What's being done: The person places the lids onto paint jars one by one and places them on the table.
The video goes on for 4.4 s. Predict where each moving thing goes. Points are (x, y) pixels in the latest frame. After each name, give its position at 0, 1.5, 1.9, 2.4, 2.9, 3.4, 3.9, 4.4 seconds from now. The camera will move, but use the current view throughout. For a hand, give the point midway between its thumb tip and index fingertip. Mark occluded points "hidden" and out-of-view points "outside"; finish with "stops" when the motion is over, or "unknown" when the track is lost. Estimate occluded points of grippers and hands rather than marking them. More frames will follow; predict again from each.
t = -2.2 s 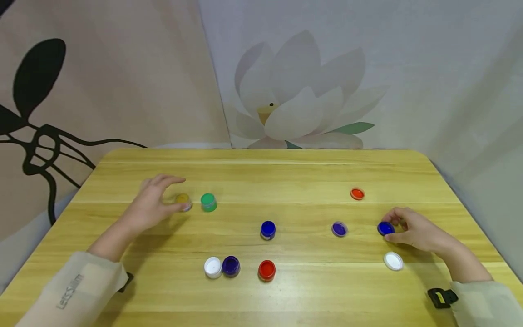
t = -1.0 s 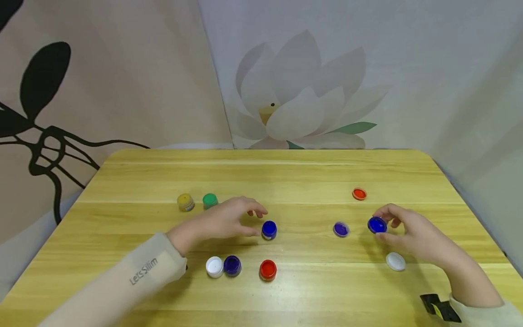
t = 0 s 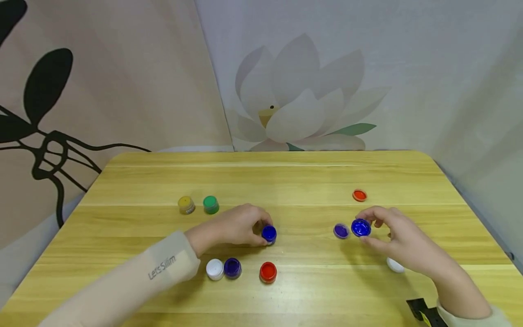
blue paint jar: (269, 235) (280, 243) (282, 246) (281, 242) (280, 238) (282, 241) (284, 248) (285, 247)
blue jar lid: (361, 228) (299, 238) (295, 236) (291, 235) (285, 233) (287, 236) stops
left hand: (265, 238) (276, 248) (278, 251) (282, 245) (280, 240) (281, 242) stops
right hand: (352, 229) (291, 240) (287, 236) (281, 236) (276, 233) (276, 239) (277, 246) (280, 241)

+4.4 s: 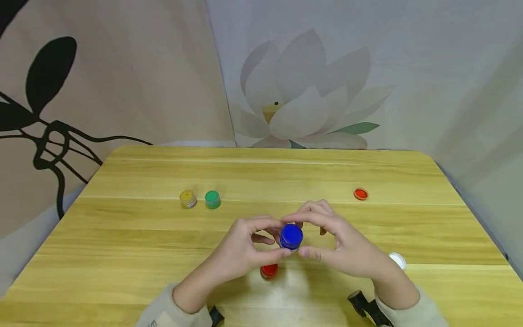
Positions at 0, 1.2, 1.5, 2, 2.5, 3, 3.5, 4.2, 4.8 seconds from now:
blue jar lid: (292, 235) (292, 230) (290, 228) (294, 233) (292, 231) (293, 232) (294, 235) (291, 243) (293, 246)
right hand: (284, 237) (283, 233) (283, 234) (279, 238) (282, 233) (283, 235) (290, 233) (286, 245) (279, 248)

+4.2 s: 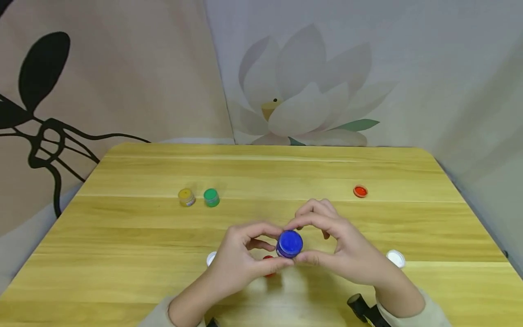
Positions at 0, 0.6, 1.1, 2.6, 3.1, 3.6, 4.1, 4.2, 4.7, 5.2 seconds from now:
blue paint jar: (287, 249) (290, 251) (289, 249) (248, 228) (200, 211) (174, 202) (165, 195) (165, 195) (166, 199) (164, 201)
blue jar lid: (290, 243) (293, 244) (290, 240) (251, 222) (200, 206) (173, 197) (163, 190) (162, 191) (165, 195) (162, 196)
left hand: (287, 250) (287, 250) (287, 252) (246, 228) (197, 210) (171, 202) (161, 195) (160, 196) (160, 199) (161, 202)
right hand: (285, 244) (279, 248) (281, 245) (298, 226) (355, 216) (393, 217) (392, 234) (390, 236) (382, 252) (379, 259)

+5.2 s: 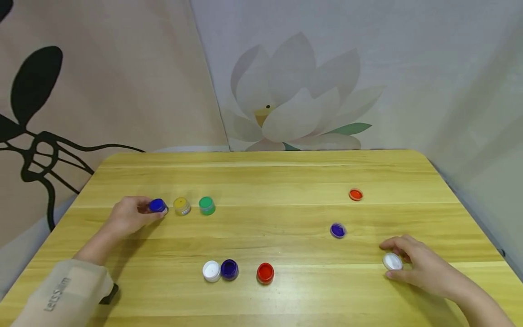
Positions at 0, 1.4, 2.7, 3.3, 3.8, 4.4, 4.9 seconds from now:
white paint jar: (212, 271) (212, 271) (211, 268) (213, 263) (234, 266) (255, 267) (268, 270)
white jar lid: (393, 262) (393, 241) (332, 239) (315, 240) (296, 251) (280, 262) (280, 263)
left hand: (157, 211) (187, 247) (210, 272) (212, 269) (233, 272) (254, 272) (267, 274)
right hand: (376, 262) (382, 242) (322, 241) (304, 244) (285, 253) (269, 266) (267, 266)

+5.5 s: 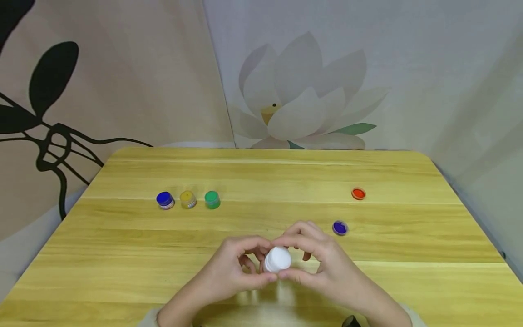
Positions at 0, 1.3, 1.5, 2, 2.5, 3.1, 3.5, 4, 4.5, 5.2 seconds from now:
white paint jar: (271, 264) (278, 271) (277, 270) (277, 271) (276, 268) (277, 272) (276, 272) (276, 272) (276, 272) (280, 274)
white jar lid: (279, 259) (281, 265) (280, 264) (280, 265) (278, 263) (280, 267) (279, 266) (279, 267) (279, 267) (282, 271)
left hand: (273, 265) (276, 272) (275, 270) (276, 271) (274, 271) (276, 272) (276, 273) (275, 273) (275, 274) (279, 278)
right hand: (269, 260) (270, 274) (271, 267) (274, 266) (272, 264) (271, 268) (272, 266) (272, 267) stops

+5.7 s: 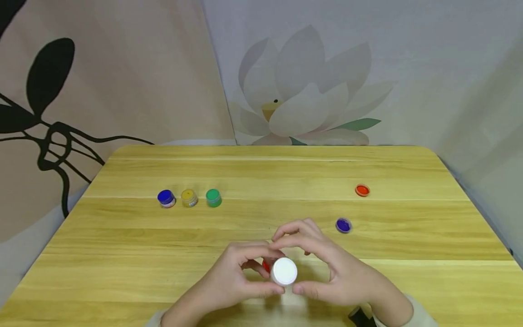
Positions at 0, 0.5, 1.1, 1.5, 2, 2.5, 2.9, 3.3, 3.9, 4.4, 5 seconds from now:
white paint jar: (283, 275) (284, 278) (282, 276) (281, 276) (282, 275) (282, 274) (278, 269) (274, 265) (246, 244) (238, 213) (237, 200)
white jar lid: (284, 271) (286, 275) (284, 271) (284, 272) (285, 270) (285, 271) (280, 266) (278, 262) (246, 238) (237, 209) (237, 196)
left hand: (281, 278) (282, 280) (281, 278) (281, 277) (282, 277) (282, 273) (278, 269) (274, 266) (245, 245) (234, 213) (234, 200)
right hand: (276, 272) (275, 277) (276, 276) (275, 274) (274, 278) (274, 277) (270, 273) (269, 263) (308, 222) (335, 212) (337, 220)

